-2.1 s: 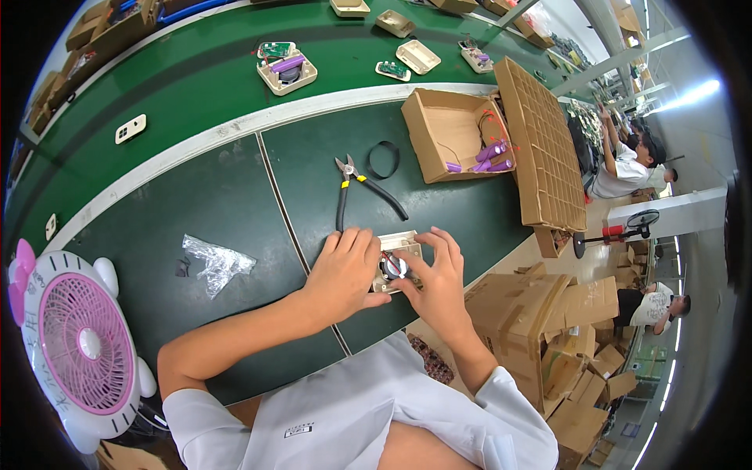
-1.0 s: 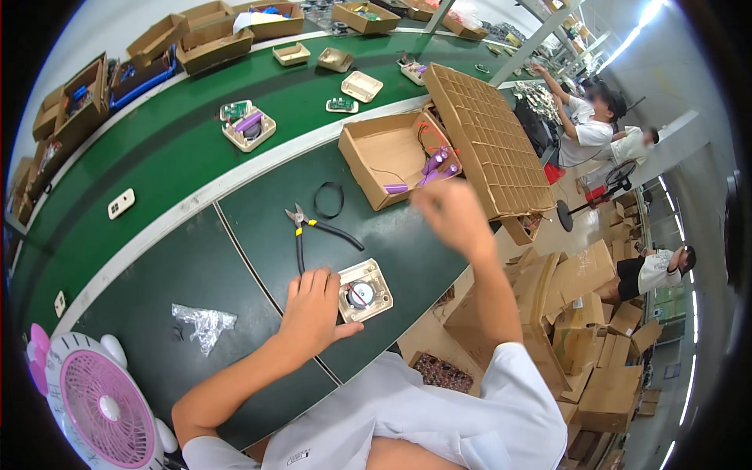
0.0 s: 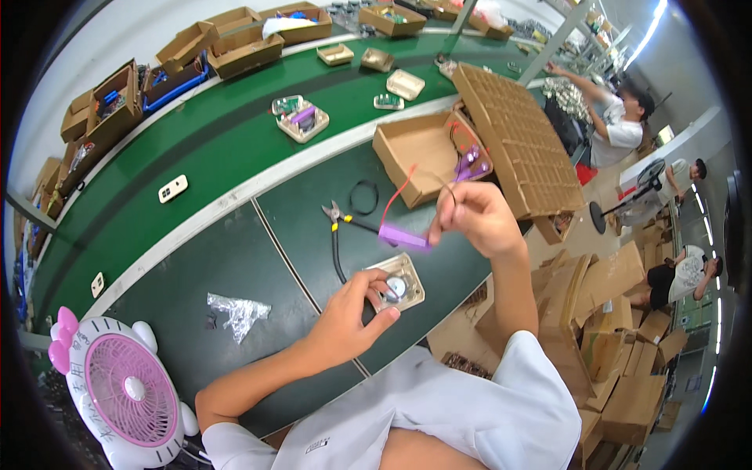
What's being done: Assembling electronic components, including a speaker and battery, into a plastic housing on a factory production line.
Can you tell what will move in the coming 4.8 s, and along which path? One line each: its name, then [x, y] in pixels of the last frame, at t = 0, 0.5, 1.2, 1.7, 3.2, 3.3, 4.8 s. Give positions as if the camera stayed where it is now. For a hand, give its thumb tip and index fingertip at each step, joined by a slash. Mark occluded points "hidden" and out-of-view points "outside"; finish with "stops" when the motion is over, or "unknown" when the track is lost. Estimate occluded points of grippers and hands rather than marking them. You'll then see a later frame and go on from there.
beige plastic housing with speaker: [396, 283] [390, 283] [390, 283] [390, 283] [386, 287] [386, 288] [373, 289]
purple battery with wires: [403, 239] [423, 339] [385, 344] [414, 349] [384, 283] [383, 284] [372, 287]
left hand: [400, 319]/[387, 278] [413, 379]/[405, 329] [386, 363]/[391, 343] [393, 359]/[394, 374] [376, 300]/[376, 279] [376, 299]/[376, 278] [379, 308]/[384, 259]
right hand: [452, 213]/[445, 217] [430, 311]/[426, 314] [381, 337]/[365, 329] [434, 350]/[429, 334] [402, 273]/[384, 253] [400, 275]/[383, 252] [429, 270]/[426, 263]

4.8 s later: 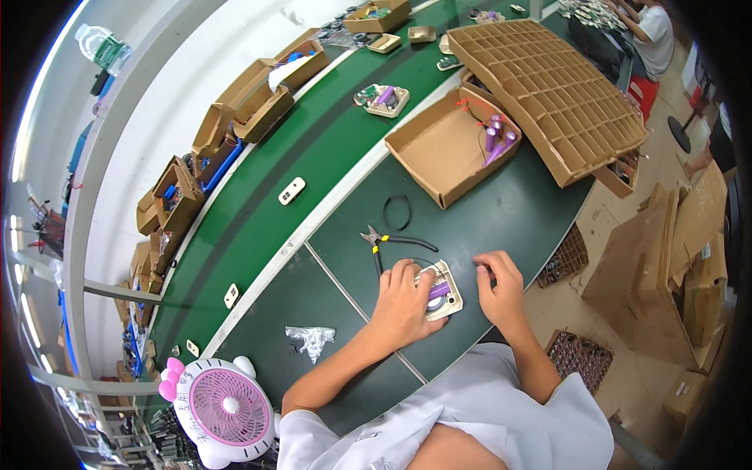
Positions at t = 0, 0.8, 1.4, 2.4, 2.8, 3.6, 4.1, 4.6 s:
beige plastic housing with speaker: [438, 293] [264, 207] stops
purple battery with wires: [438, 290] [259, 205] stops
empty cardboard divider tray: [546, 94] [562, 83] hidden hidden [727, 257] [711, 265] hidden hidden
left hand: [438, 313]/[430, 268] [230, 215]/[220, 207] unknown
right hand: [484, 267]/[480, 260] [558, 177]/[579, 149] unknown

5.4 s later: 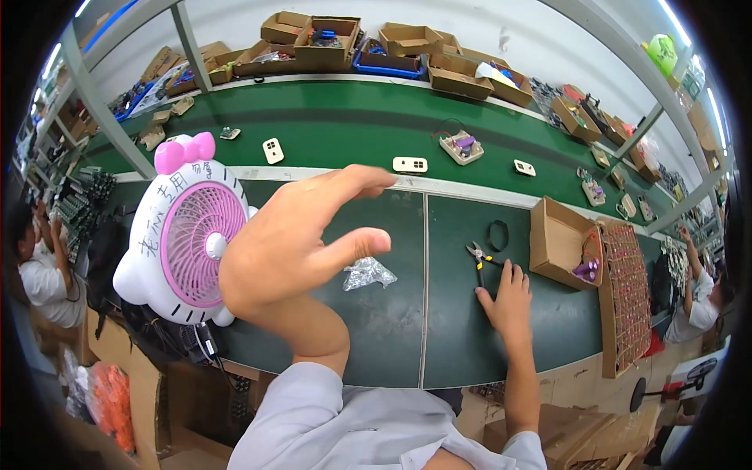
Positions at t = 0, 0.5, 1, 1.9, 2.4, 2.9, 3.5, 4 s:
black and yellow cutting pliers: [484, 262] [478, 269] [419, 249] [432, 190] [498, 180] [492, 167] [500, 164] [520, 173]
crumpled clear plastic bag: [369, 274] [369, 274] [369, 274] [397, 168] [469, 168] [459, 169] [459, 166] [467, 160]
left hand: [396, 242]/[390, 168] [451, 249]/[431, 213] [499, 426]/[504, 409] [490, 314]/[499, 265] [468, 171]/[469, 127] [459, 158]/[464, 145] [468, 141]/[462, 137] [473, 131]/[473, 123]
right hand: [484, 294]/[511, 263] [480, 289]/[497, 278] [453, 268]/[445, 246] [435, 209]/[447, 199] [492, 197]/[494, 184] [494, 189]/[500, 147] [497, 183]/[503, 148] [499, 183]/[510, 147]

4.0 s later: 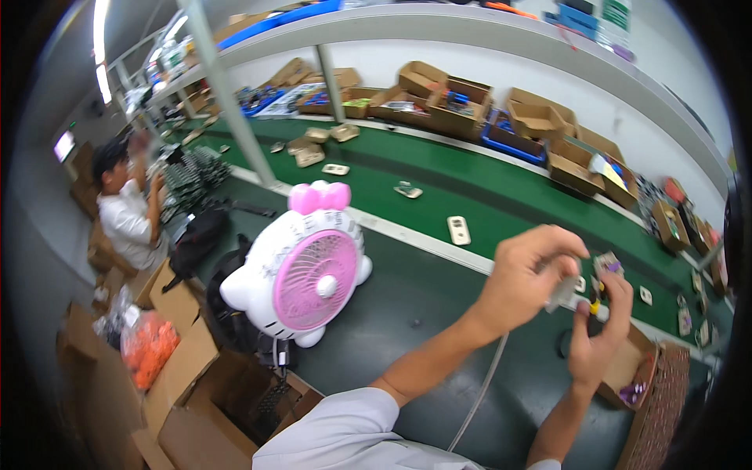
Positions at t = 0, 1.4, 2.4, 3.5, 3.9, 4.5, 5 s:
black and yellow cutting pliers: [598, 308] [543, 275] [540, 269] [538, 274] [537, 269] [532, 271] [540, 261]
crumpled clear plastic bag: [562, 289] [526, 249] [523, 237] [523, 237] [521, 229] [517, 231] [526, 230]
left hand: [574, 261]/[576, 252] [554, 257]/[537, 220] [553, 251]/[545, 241] [552, 257]/[545, 246] [553, 245]/[539, 234] [548, 250]/[534, 252] [563, 270]/[556, 258]
right hand: [582, 304]/[600, 274] [539, 286]/[557, 279] [542, 283]/[558, 263] [538, 278]/[549, 279] [535, 281]/[549, 261] [532, 281]/[542, 281] [540, 273]/[551, 268]

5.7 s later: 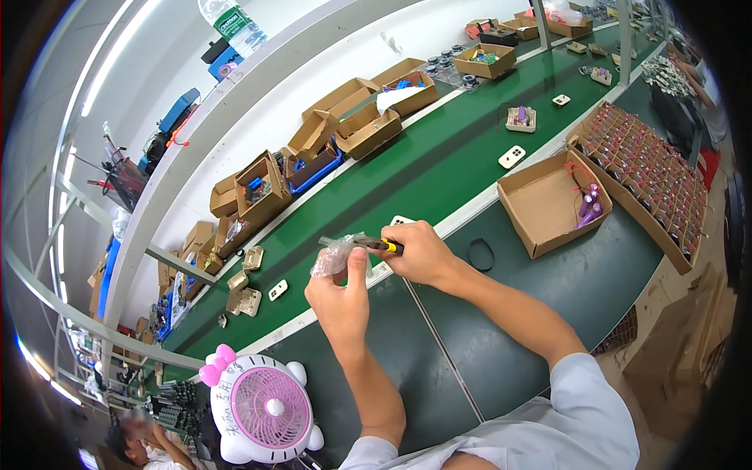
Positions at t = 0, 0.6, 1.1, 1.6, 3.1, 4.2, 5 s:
black and yellow cutting pliers: [389, 246] [383, 242] [383, 244] [385, 248] [384, 248] [388, 270] [389, 346]
crumpled clear plastic bag: [337, 256] [330, 244] [320, 243] [331, 246] [325, 247] hidden [300, 298]
left hand: [359, 245]/[353, 245] [344, 238]/[344, 236] [338, 238]/[339, 235] [349, 241]/[348, 240] [344, 244]/[347, 244] [297, 242]/[305, 238] [317, 303]/[299, 295]
right hand: [376, 252]/[391, 249] [380, 252]/[390, 246] [384, 254]/[387, 241] [381, 254]/[387, 247] [379, 256]/[385, 252] [403, 274]/[407, 267] [395, 350]/[394, 324]

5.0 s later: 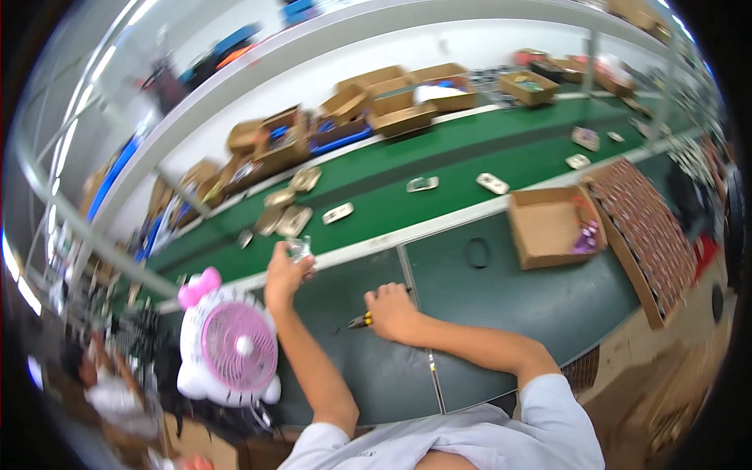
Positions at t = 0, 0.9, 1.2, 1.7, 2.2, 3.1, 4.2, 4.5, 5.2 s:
black and yellow cutting pliers: [367, 318] [346, 341] stops
crumpled clear plastic bag: [298, 249] [280, 299] stops
beige plastic housing with round hole: [294, 221] [341, 211] [472, 298] [508, 302] [479, 321] [442, 322] [456, 322] [479, 328] [504, 328]
small round speaker with wires: hidden hidden hidden [620, 239] [641, 215] [524, 324] [540, 277] [524, 277] [549, 287]
left hand: [311, 259]/[294, 248] [330, 232]/[335, 222] [421, 313]/[427, 315] [410, 338]/[423, 334] [423, 345]/[436, 333] [439, 344]/[445, 333] [442, 346]/[447, 334] [428, 339]/[438, 331] [423, 337]/[434, 330]
right hand: [371, 324]/[376, 299] [575, 232]/[581, 230] [636, 223]/[639, 218] [623, 239]/[623, 234] [644, 221]/[640, 212] [550, 311]/[555, 292] [561, 259]/[537, 252] [523, 281]/[520, 264] [647, 276]/[647, 266]

